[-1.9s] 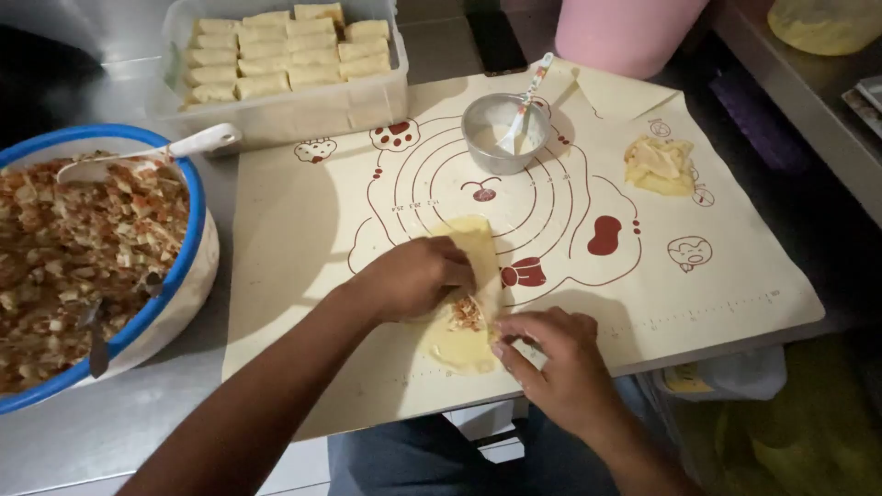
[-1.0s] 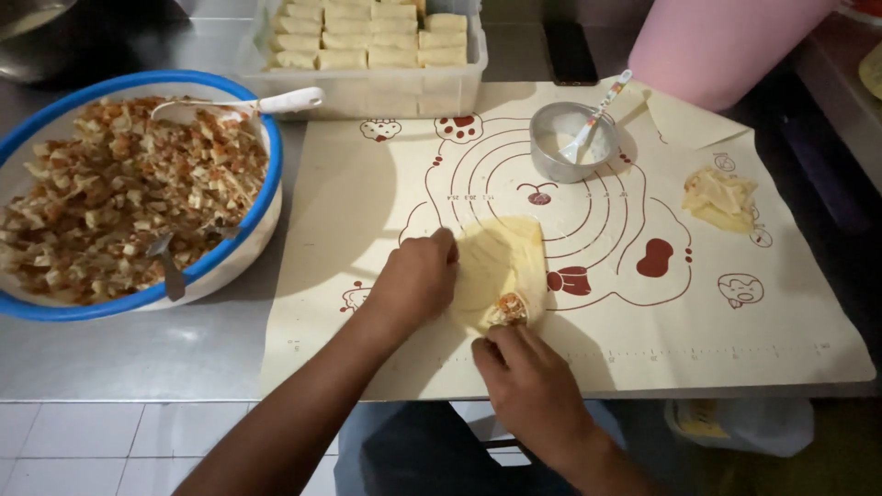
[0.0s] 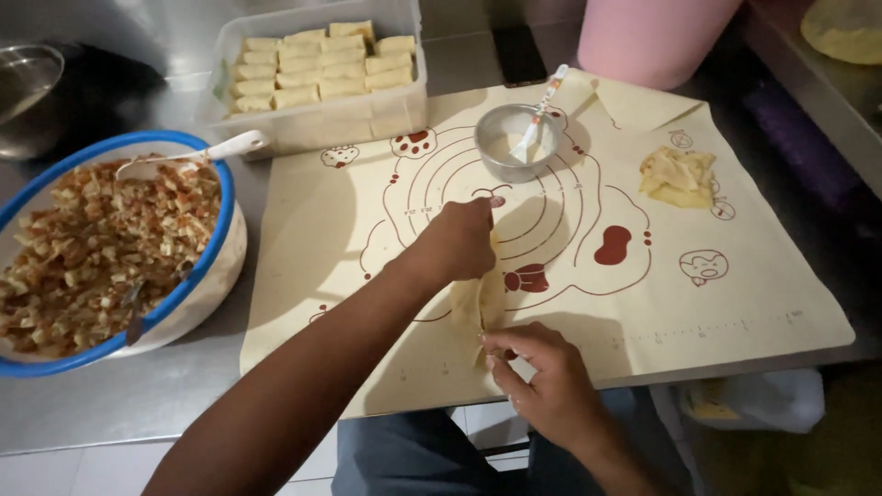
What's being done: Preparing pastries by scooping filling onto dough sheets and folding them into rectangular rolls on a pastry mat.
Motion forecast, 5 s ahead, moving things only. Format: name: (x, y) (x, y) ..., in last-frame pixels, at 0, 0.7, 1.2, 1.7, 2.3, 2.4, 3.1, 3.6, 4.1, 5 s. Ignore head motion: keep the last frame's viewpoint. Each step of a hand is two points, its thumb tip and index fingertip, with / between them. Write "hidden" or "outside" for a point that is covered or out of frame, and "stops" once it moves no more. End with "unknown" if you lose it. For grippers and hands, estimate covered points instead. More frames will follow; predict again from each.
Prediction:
filled yellow pastry wrapper: (480, 300) (480, 295) (480, 295) (477, 295) (454, 286) (460, 291) (460, 282) (448, 276) (459, 276) (479, 287)
left hand: (471, 246)/(494, 213) (496, 155)/(501, 141) (406, 210)/(407, 197) (374, 207)/(383, 183) (383, 222)/(397, 201) (386, 229)/(401, 210) (412, 258)/(430, 238) (388, 234)/(414, 215) (374, 256)/(379, 232) (393, 346)/(389, 318)
right hand: (491, 358)/(482, 337) (543, 350)/(533, 332) (506, 275)/(509, 282) (488, 281)/(498, 279) (449, 270)/(457, 268) (467, 269)/(472, 268) (512, 277)/(513, 276) (460, 370)/(462, 355) (584, 240)/(578, 211) (490, 279)/(480, 273)

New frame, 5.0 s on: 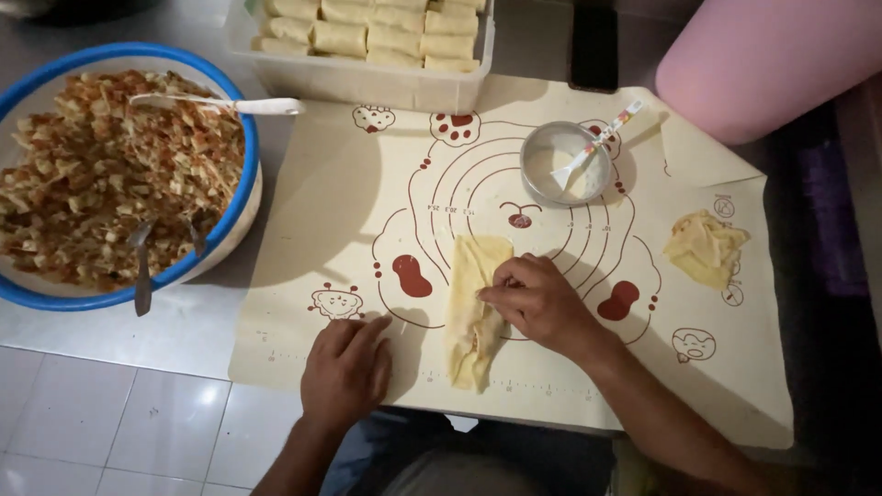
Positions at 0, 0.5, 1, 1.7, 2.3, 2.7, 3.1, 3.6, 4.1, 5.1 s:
left hand: (382, 343)/(384, 317) (383, 345)/(385, 320) (382, 343)/(385, 321) (381, 345)/(382, 321) (382, 350)/(380, 325) (380, 347)/(378, 327) (379, 350)/(379, 329) (381, 347)/(378, 325) (382, 344)/(383, 321) (446, 382)/(452, 375)
right hand: (488, 302)/(480, 296) (491, 296)/(487, 291) (496, 302)/(490, 298) (594, 225)/(562, 202) (566, 279)/(519, 247) (573, 258)/(497, 241) (553, 253)/(473, 237) (532, 251)/(455, 233) (567, 274)/(495, 230) (471, 386)/(470, 384)

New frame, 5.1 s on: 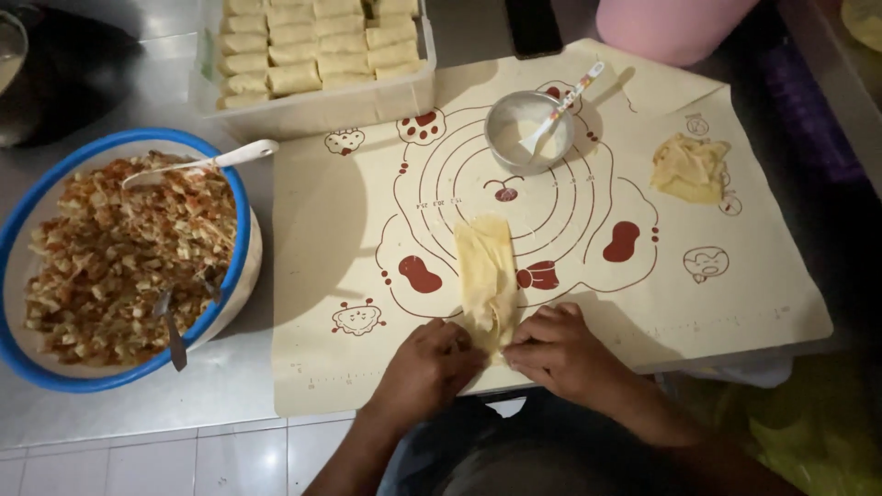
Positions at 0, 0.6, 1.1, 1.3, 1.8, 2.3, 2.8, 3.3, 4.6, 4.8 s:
filled yellow pastry wrapper: (487, 287) (488, 267) (486, 265) (488, 260) (491, 264) (493, 257) (492, 247) (491, 255) (465, 238) (465, 237)
left hand: (483, 363)/(487, 355) (473, 299)/(475, 301) (474, 290)/(471, 288) (474, 290)/(471, 286) (492, 336)/(495, 303) (485, 299)/(491, 283) (491, 290)/(500, 266) (476, 290)/(484, 267) (385, 190)/(386, 173) (388, 194)/(389, 174)
right hand: (509, 362)/(507, 360) (507, 299)/(512, 301) (514, 284)/(514, 281) (507, 328)/(496, 315) (499, 320)/(496, 302) (504, 303)/(503, 283) (502, 292)/(501, 270) (508, 290)/(502, 264) (486, 255)/(469, 224) (487, 246)/(470, 226)

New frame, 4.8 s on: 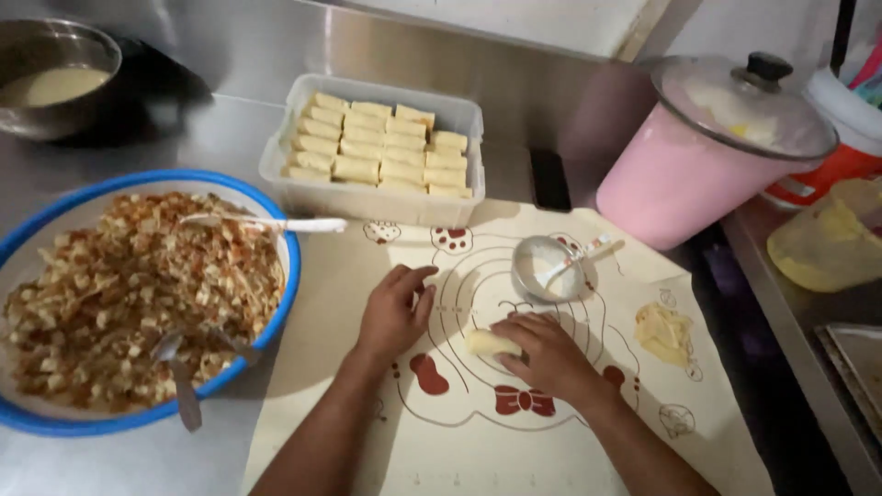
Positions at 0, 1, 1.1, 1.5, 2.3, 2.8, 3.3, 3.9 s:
filled yellow pastry wrapper: (492, 343) (484, 323) (485, 322) (478, 323) (461, 143) (447, 120) (441, 135) (440, 129)
left hand: (429, 287)/(435, 270) (474, 334)/(490, 315) (473, 334)/(489, 314) (451, 289)/(451, 271) (415, 255)/(410, 235) (419, 256)/(416, 239) (416, 255)/(413, 237) (419, 263)/(415, 241)
right hand: (503, 355)/(492, 333) (512, 341)/(500, 312) (508, 349)/(501, 308) (498, 341)/(481, 317) (489, 157)/(462, 170) (462, 133)/(460, 132) (454, 152)/(448, 145) (557, 124)/(550, 112)

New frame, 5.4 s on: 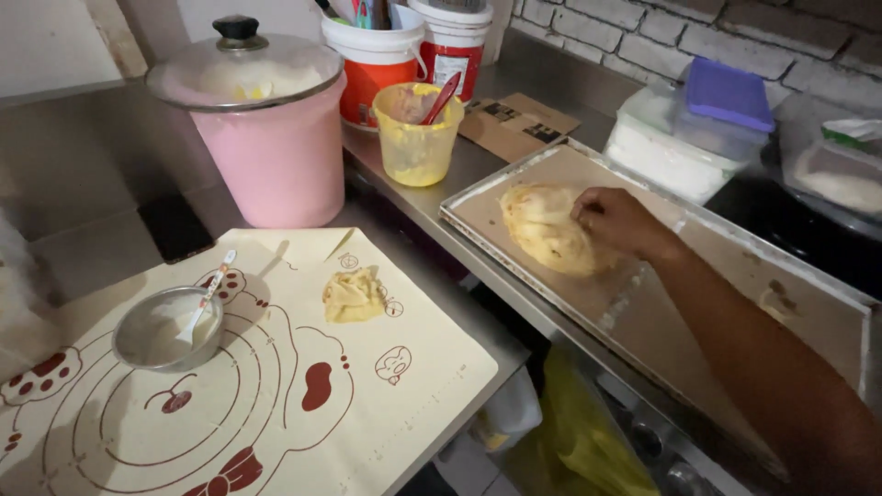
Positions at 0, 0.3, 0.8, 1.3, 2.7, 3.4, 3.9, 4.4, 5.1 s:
round yellow dough sheet: (554, 225) (559, 221) (577, 211) (643, 170) outside outside outside outside outside
left hand: (542, 341)/(476, 297) (452, 324)/(421, 302) unknown
right hand: (579, 218)/(576, 215) (565, 195)/(566, 201) (590, 183)/(588, 166) (689, 116)/(672, 105) (261, 455)/(230, 452) (300, 408)/(269, 393) (256, 475)/(225, 457) (221, 443)/(200, 435) (261, 413)/(247, 391)

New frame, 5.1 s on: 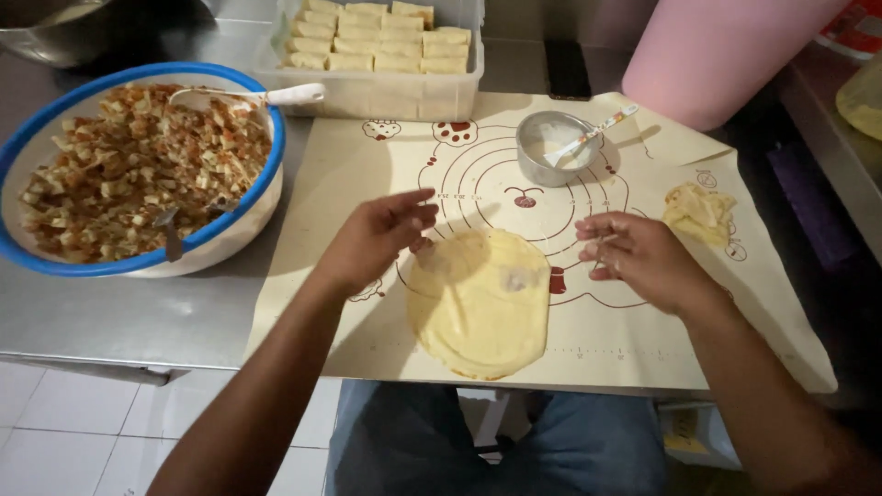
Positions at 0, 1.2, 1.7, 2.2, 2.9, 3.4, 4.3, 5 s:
round yellow dough sheet: (478, 302) (479, 286) (480, 289) (483, 298) (495, 309) (502, 313) (502, 311) (509, 311)
left hand: (417, 229)/(431, 197) (520, 335)/(517, 334) (521, 347)/(518, 344) (541, 303)/(573, 303) (532, 298)/(530, 311) (541, 275)/(547, 291) (525, 279)/(528, 296) (548, 274)/(578, 247)
right hand: (587, 251)/(579, 228) (538, 336)/(536, 314) (570, 310)/(551, 307) (664, 328)/(663, 303) (674, 328)/(677, 313) stops

